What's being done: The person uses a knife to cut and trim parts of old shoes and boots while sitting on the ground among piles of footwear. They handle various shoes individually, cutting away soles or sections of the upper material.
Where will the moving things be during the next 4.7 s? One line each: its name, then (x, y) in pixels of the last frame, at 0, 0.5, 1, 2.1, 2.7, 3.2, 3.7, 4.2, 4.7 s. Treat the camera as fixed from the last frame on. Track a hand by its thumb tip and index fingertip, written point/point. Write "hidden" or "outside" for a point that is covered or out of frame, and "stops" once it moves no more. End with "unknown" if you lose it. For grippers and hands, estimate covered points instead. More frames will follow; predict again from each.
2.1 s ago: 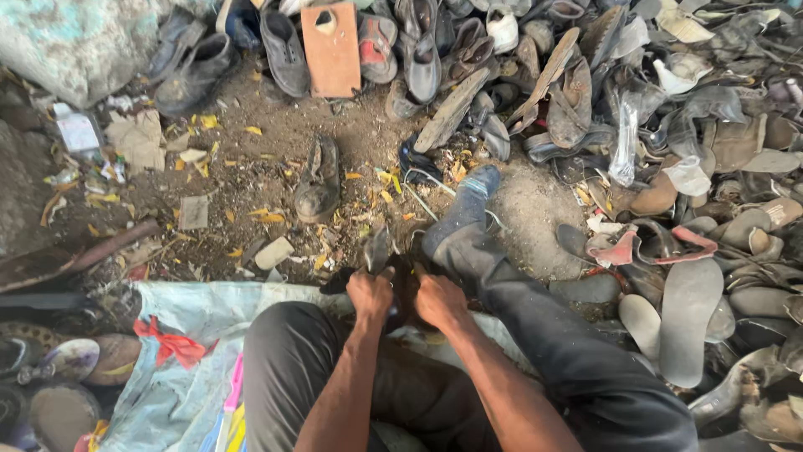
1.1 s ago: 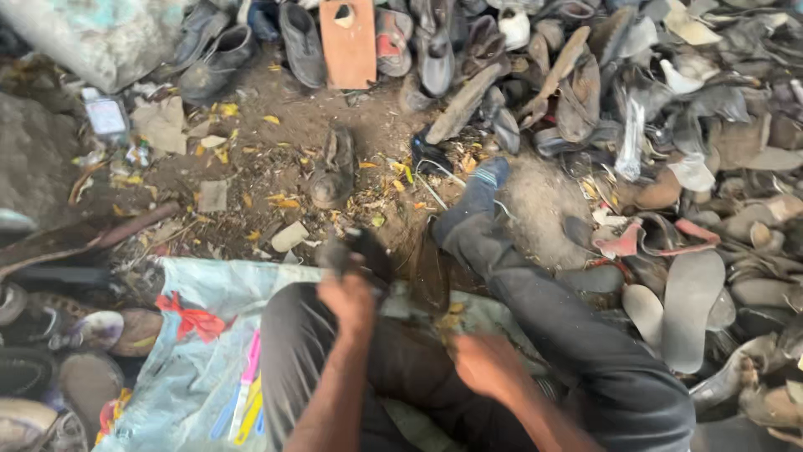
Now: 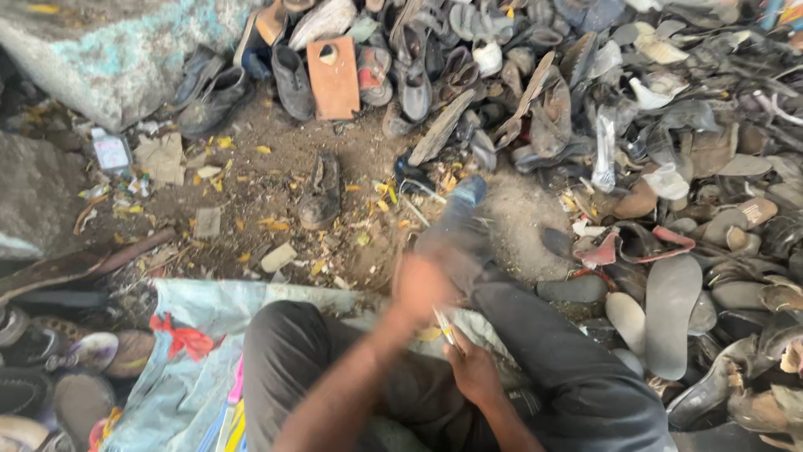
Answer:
yellow-handled knife: (445, 328) (442, 306) (435, 302) (419, 319) (470, 303) (423, 311) (397, 288) (401, 298) (394, 301)
brown shoe sole: (404, 261) (406, 273) (29, 240) hidden hidden hidden hidden hidden hidden
worn dark brown shoe: (442, 127) (442, 127) (442, 127) (390, 187) (385, 250) (392, 267) (396, 267) stops
left hand: (408, 257)/(397, 259) (401, 283)/(392, 287) (100, 293)/(120, 293) (362, 206)/(361, 205) (375, 278)/(371, 264) (376, 290)/(376, 270) (382, 288)/(383, 282) stops
right hand: (447, 347)/(452, 328) (445, 332)/(453, 312) (438, 334)/(445, 315) (424, 344)/(431, 328) (459, 332)/(469, 315) (426, 348)/(433, 328) (409, 317)/(411, 294) (413, 350)/(412, 311) (404, 325)/(401, 290)

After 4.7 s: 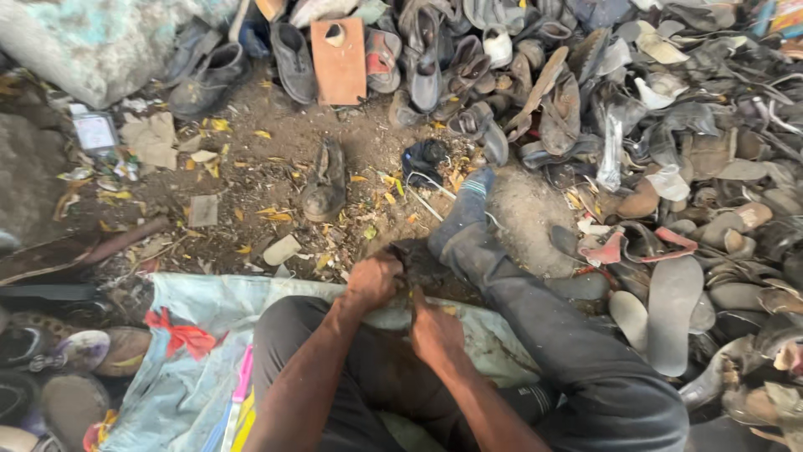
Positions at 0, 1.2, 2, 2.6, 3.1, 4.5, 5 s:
yellow-handled knife: (413, 296) (398, 298) (386, 305) (430, 344) (482, 317) (457, 308) (447, 302)
worn dark brown shoe: (419, 265) (420, 258) (422, 262) (413, 276) (390, 258) (407, 252) (401, 248)
left hand: (397, 279)/(394, 274) (406, 271)/(401, 264) (409, 265)/(399, 261) (380, 273)/(380, 273) (430, 294)/(434, 287) (440, 281)/(441, 278) (439, 277)/(441, 274)
right hand: (423, 320)/(420, 285) (394, 318)/(389, 316) (376, 318)/(376, 312) (427, 374)/(430, 350) (472, 347)/(475, 325) (466, 332)/(469, 315) (453, 321)/(454, 307)

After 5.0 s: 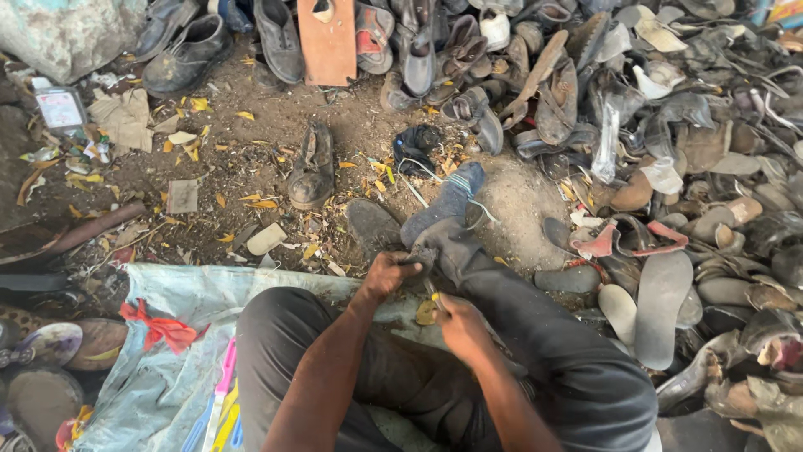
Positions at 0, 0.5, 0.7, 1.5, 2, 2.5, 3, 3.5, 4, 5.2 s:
yellow-handled knife: (432, 291) (437, 309) (428, 292) (414, 308) (421, 349) (424, 342) (429, 348) (450, 323) (446, 334) (397, 301)
worn dark brown shoe: (384, 236) (393, 237) (388, 235) (388, 233) (385, 232) (385, 237) (396, 249) (385, 254) (372, 262) (375, 244)
dark gray insole: hidden hidden hidden hidden hidden (420, 281) (766, 324) (651, 365) stops
left hand: (423, 266)/(426, 263) (424, 266)/(424, 263) (420, 264)/(421, 262) (401, 238)/(400, 235) (423, 265)/(407, 261) (408, 262)/(403, 263) (511, 282)/(516, 270) (409, 275)/(409, 271) (416, 257)/(406, 246) (390, 242)/(390, 240)
right hand: (438, 310)/(439, 296) (435, 325)/(439, 309) (429, 320)/(430, 308) (409, 323)/(411, 315) (425, 374)/(425, 364) (428, 371)/(431, 355) (428, 362)/(434, 351) (448, 350)/(456, 331) (443, 353)/(447, 337) (396, 325)/(394, 319)

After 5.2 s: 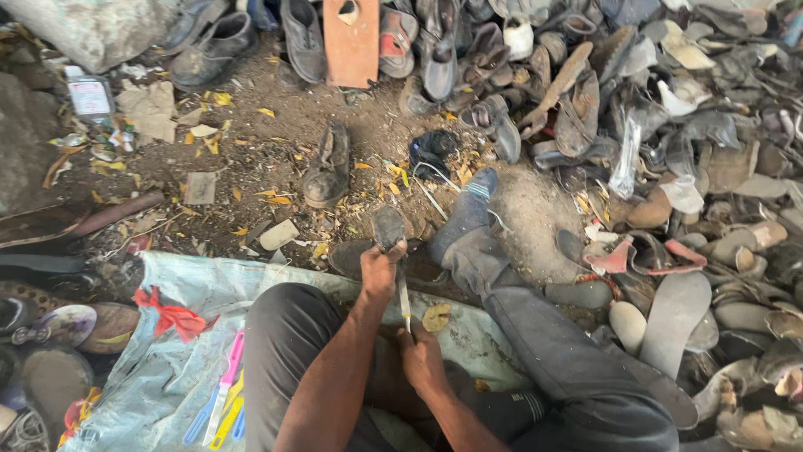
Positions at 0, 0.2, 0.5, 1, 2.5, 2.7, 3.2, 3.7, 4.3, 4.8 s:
yellow-handled knife: (405, 305) (404, 289) (383, 329) (416, 313) (397, 333) (387, 347) (389, 319) (432, 308) (430, 264) (422, 262)
worn dark brown shoe: (386, 247) (386, 250) (381, 256) (408, 262) (406, 265) (405, 260) (408, 267) (398, 263) stops
left hand: (402, 246)/(402, 244) (397, 245)/(396, 246) (388, 232)/(387, 234) (381, 257)/(375, 261) (413, 258)/(409, 257) (414, 256)/(400, 263) (408, 252)/(407, 261) (369, 229)/(362, 214) (419, 245)/(408, 231) (417, 240)/(411, 236)
right hand: (403, 329)/(402, 324) (397, 311)/(400, 302) (387, 345)/(387, 331) (415, 339)/(414, 324) (389, 346)/(394, 339) (385, 370)/(387, 359) (376, 332)/(375, 336) (426, 332)/(436, 313) (425, 271)/(428, 270) (422, 271)/(422, 269)

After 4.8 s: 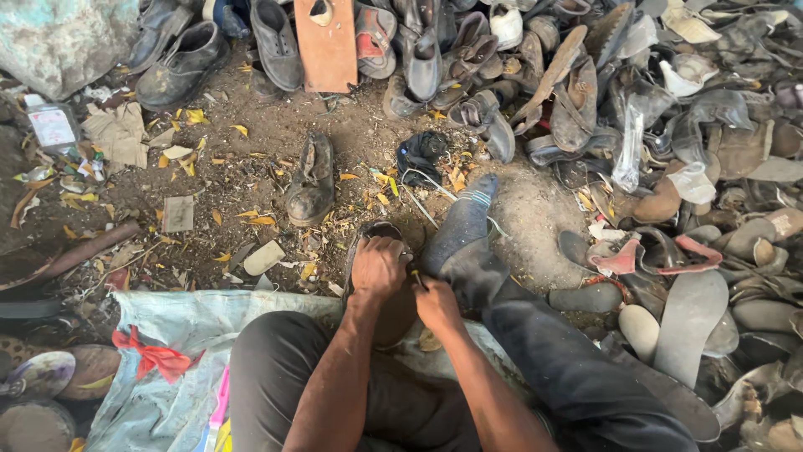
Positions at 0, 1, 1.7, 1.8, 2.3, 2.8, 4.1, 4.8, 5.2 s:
yellow-handled knife: (417, 277) (389, 355) (404, 313) (390, 305) (380, 314) (378, 329) (456, 321) (424, 322) (418, 328)
worn dark brown shoe: (385, 282) (390, 297) (392, 288) (391, 285) (393, 289) (393, 290) (403, 275) hidden hidden
left hand: (409, 257)/(402, 253) (346, 231)/(336, 242) (369, 282)/(368, 281) (360, 289)/(358, 287) (355, 296)/(355, 288) (348, 293)/(342, 282) (414, 315)/(386, 272) (100, 340)/(59, 338) (342, 204)/(305, 175)
right hand: (417, 287)/(417, 284) (405, 382)/(407, 379) (417, 336)/(412, 327) (404, 333)/(400, 328) (384, 329)/(383, 309) (384, 347)/(383, 339) (459, 352)/(466, 329) (430, 352)/(434, 329) (423, 358)/(425, 340)

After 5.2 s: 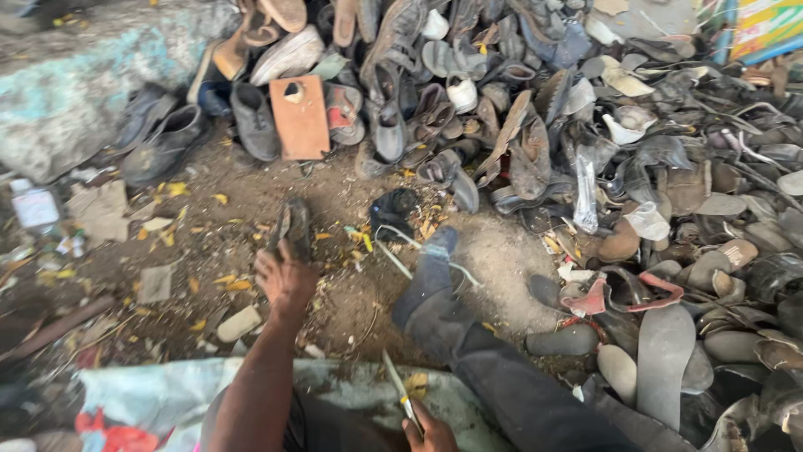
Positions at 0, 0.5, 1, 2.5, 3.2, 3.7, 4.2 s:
yellow-handled knife: (400, 392) (406, 374) (419, 390) (424, 414) (386, 337) stops
dusty brown boot: (291, 236) (337, 299) (360, 318) (383, 324) (379, 327) (378, 330) (385, 313)
left hand: (313, 268)/(275, 242) (369, 329)/(332, 312) (331, 317)/(348, 294) (377, 327)/(352, 312) (360, 312)/(352, 313) (357, 314)/(350, 313) (359, 311)/(349, 302)
right hand: (406, 426)/(408, 404) (413, 410)/(414, 396) (419, 421)/(430, 397) outside/(438, 421) (396, 376)/(401, 346) (397, 386)/(397, 351) (392, 374)/(396, 341)

